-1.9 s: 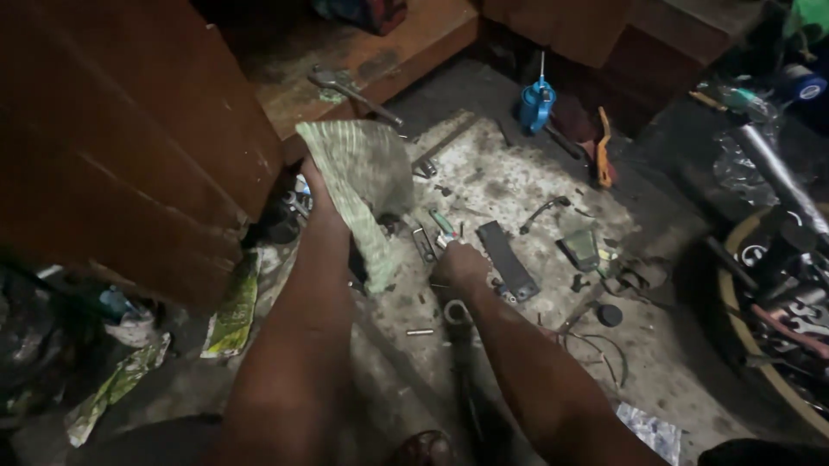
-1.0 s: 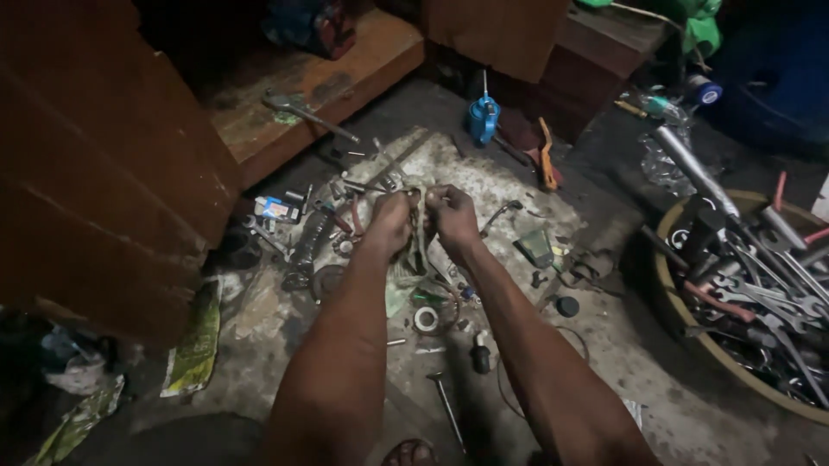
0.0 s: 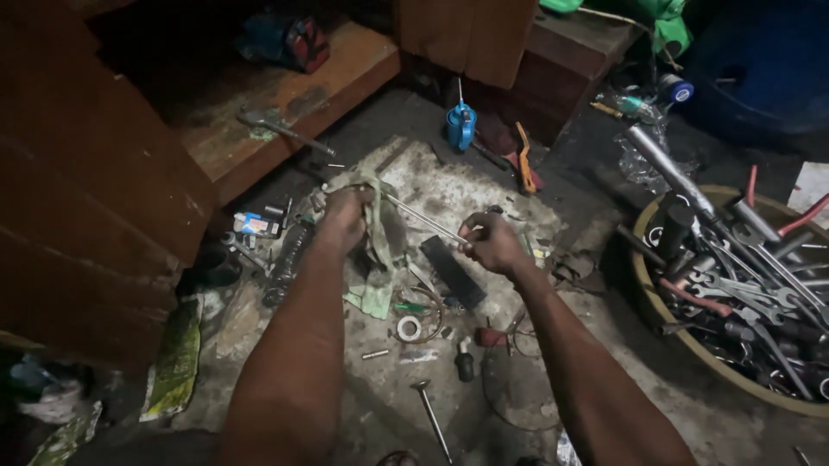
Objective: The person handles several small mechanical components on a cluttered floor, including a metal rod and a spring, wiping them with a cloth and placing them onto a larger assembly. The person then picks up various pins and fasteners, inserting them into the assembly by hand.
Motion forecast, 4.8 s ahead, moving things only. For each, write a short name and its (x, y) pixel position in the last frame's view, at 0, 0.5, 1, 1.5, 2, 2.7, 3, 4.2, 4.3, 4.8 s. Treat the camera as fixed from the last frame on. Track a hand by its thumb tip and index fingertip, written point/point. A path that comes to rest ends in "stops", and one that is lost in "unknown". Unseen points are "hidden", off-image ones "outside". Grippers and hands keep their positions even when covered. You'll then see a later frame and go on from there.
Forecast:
pale green cloth rag: (377, 239) (377, 248) (374, 225) (415, 249) (408, 233) (400, 240) (420, 242) (415, 212) (417, 215) (404, 266)
long metal rod with socket end: (429, 220) (436, 217) (453, 212) (473, 207) (465, 186) (455, 193) (461, 187) hidden hidden hidden
left hand: (368, 190)/(370, 183) (380, 215)/(378, 202) (365, 188)/(379, 184) (422, 230)/(424, 229) (415, 208)/(413, 193) (397, 214)/(398, 213) (411, 224)/(414, 225) (397, 180)/(415, 174) (404, 179)/(423, 177) (393, 249)/(404, 251)
right hand: (470, 246)/(463, 237) (489, 219)/(480, 213) (433, 223)/(425, 217) (441, 199)/(443, 203) (478, 173)/(469, 178) (457, 182)/(450, 196) (464, 173)/(459, 182) (772, 208)/(781, 212) (729, 152)/(737, 155) (437, 361)/(433, 348)

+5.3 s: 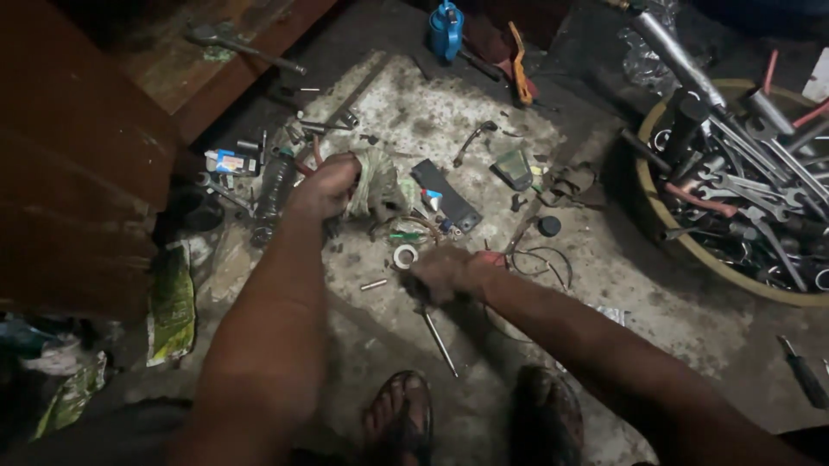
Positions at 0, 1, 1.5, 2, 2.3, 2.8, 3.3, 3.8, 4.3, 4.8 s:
pale green cloth rag: (374, 185) (465, 83) (424, 53) (428, 93) (403, 98) (422, 179) (433, 145) (435, 148) (441, 132) (441, 112)
steel engine valve: (439, 342) (444, 71) (422, 40) (404, 12) (405, 31) (407, 58) (408, 82) (414, 87) (411, 83) (401, 50)
left hand: (363, 168)/(369, 166) (445, 10)/(457, 13) (402, 21)/(409, 12) (413, 48)/(431, 36) (393, 60)/(407, 51) (416, 85)/(424, 87) (424, 101)/(435, 101) (422, 118)/(437, 115) (424, 97)/(442, 93) (396, 73)/(419, 77)
right hand: (433, 298)/(419, 282) (483, 61)/(477, 47) (427, 67)/(437, 16) (444, 37)/(428, 73) (422, 100)/(432, 93) (437, 91)/(435, 106) (441, 96)/(442, 116) (444, 106)/(455, 117) (458, 124)/(473, 125) (479, 74)/(470, 85)

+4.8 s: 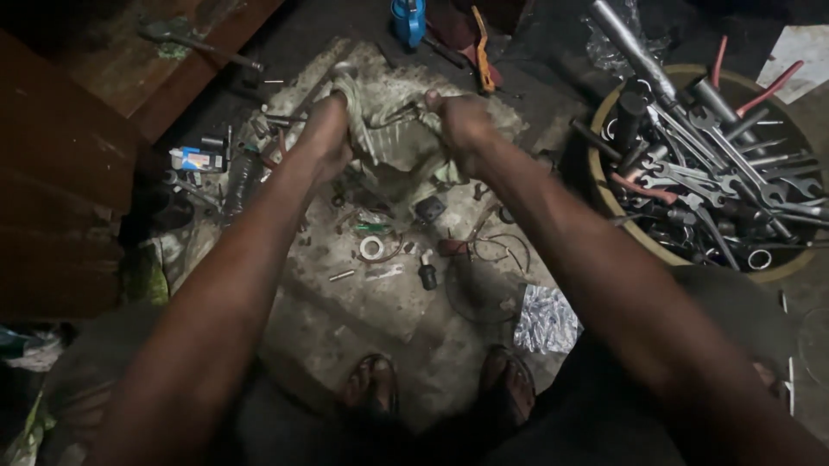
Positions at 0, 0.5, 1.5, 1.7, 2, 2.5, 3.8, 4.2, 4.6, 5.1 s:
pale green cloth rag: (395, 136) (385, 169) (414, 155) (416, 152) (403, 157) (391, 177) (306, 134) (269, 140) (230, 161) (228, 184)
steel engine valve: (346, 83) (387, 158) (383, 134) (384, 156) (385, 183) (374, 181) hidden hidden hidden hidden
short steel pin: (342, 276) (342, 276) (342, 276) (342, 276) (342, 276) (342, 276) (342, 276) (342, 276) (342, 276) (321, 222)
left hand: (348, 99)/(372, 101) (383, 148)/(387, 148) (395, 145)/(402, 134) (398, 140)/(405, 132) (376, 145)/(382, 144) (369, 140)/(378, 134) (270, 85)/(295, 87) (231, 82)/(259, 93) (197, 99)/(229, 113) (201, 139)/(227, 143)
right hand: (429, 100)/(423, 109) (404, 118)/(396, 106) (404, 123)/(394, 103) (399, 126)/(392, 107) (404, 127)/(402, 109) (411, 131)/(396, 87) (734, 127)/(749, 126) (542, 58)/(544, 50) (361, 266)/(361, 258) (337, 229)/(343, 221)

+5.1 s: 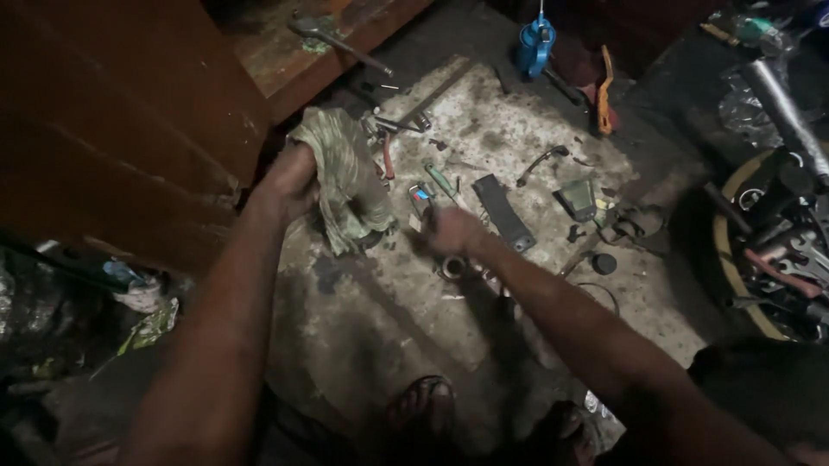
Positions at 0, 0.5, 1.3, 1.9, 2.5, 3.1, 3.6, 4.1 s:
pale green cloth rag: (343, 175) (385, 192) (390, 188) (397, 183) (397, 187) (395, 202) (394, 206) (411, 188)
short steel pin: (418, 229) (413, 156) (403, 162) (431, 154) (435, 127) (421, 128) (389, 156) (387, 154)
left hand: (333, 129)/(352, 137) (387, 158)/(397, 153) (384, 152)/(391, 152) (370, 141)/(381, 130) (376, 142)/(392, 141) (416, 135)/(414, 137) (390, 136)/(398, 151) (383, 167)/(387, 176)
right hand: (422, 236)/(428, 230) (413, 166)/(413, 154) (401, 168)/(407, 159) (444, 161)/(435, 150) (447, 128)/(446, 121) (443, 155)/(437, 123) (457, 135)/(458, 147) (450, 140)/(441, 136)

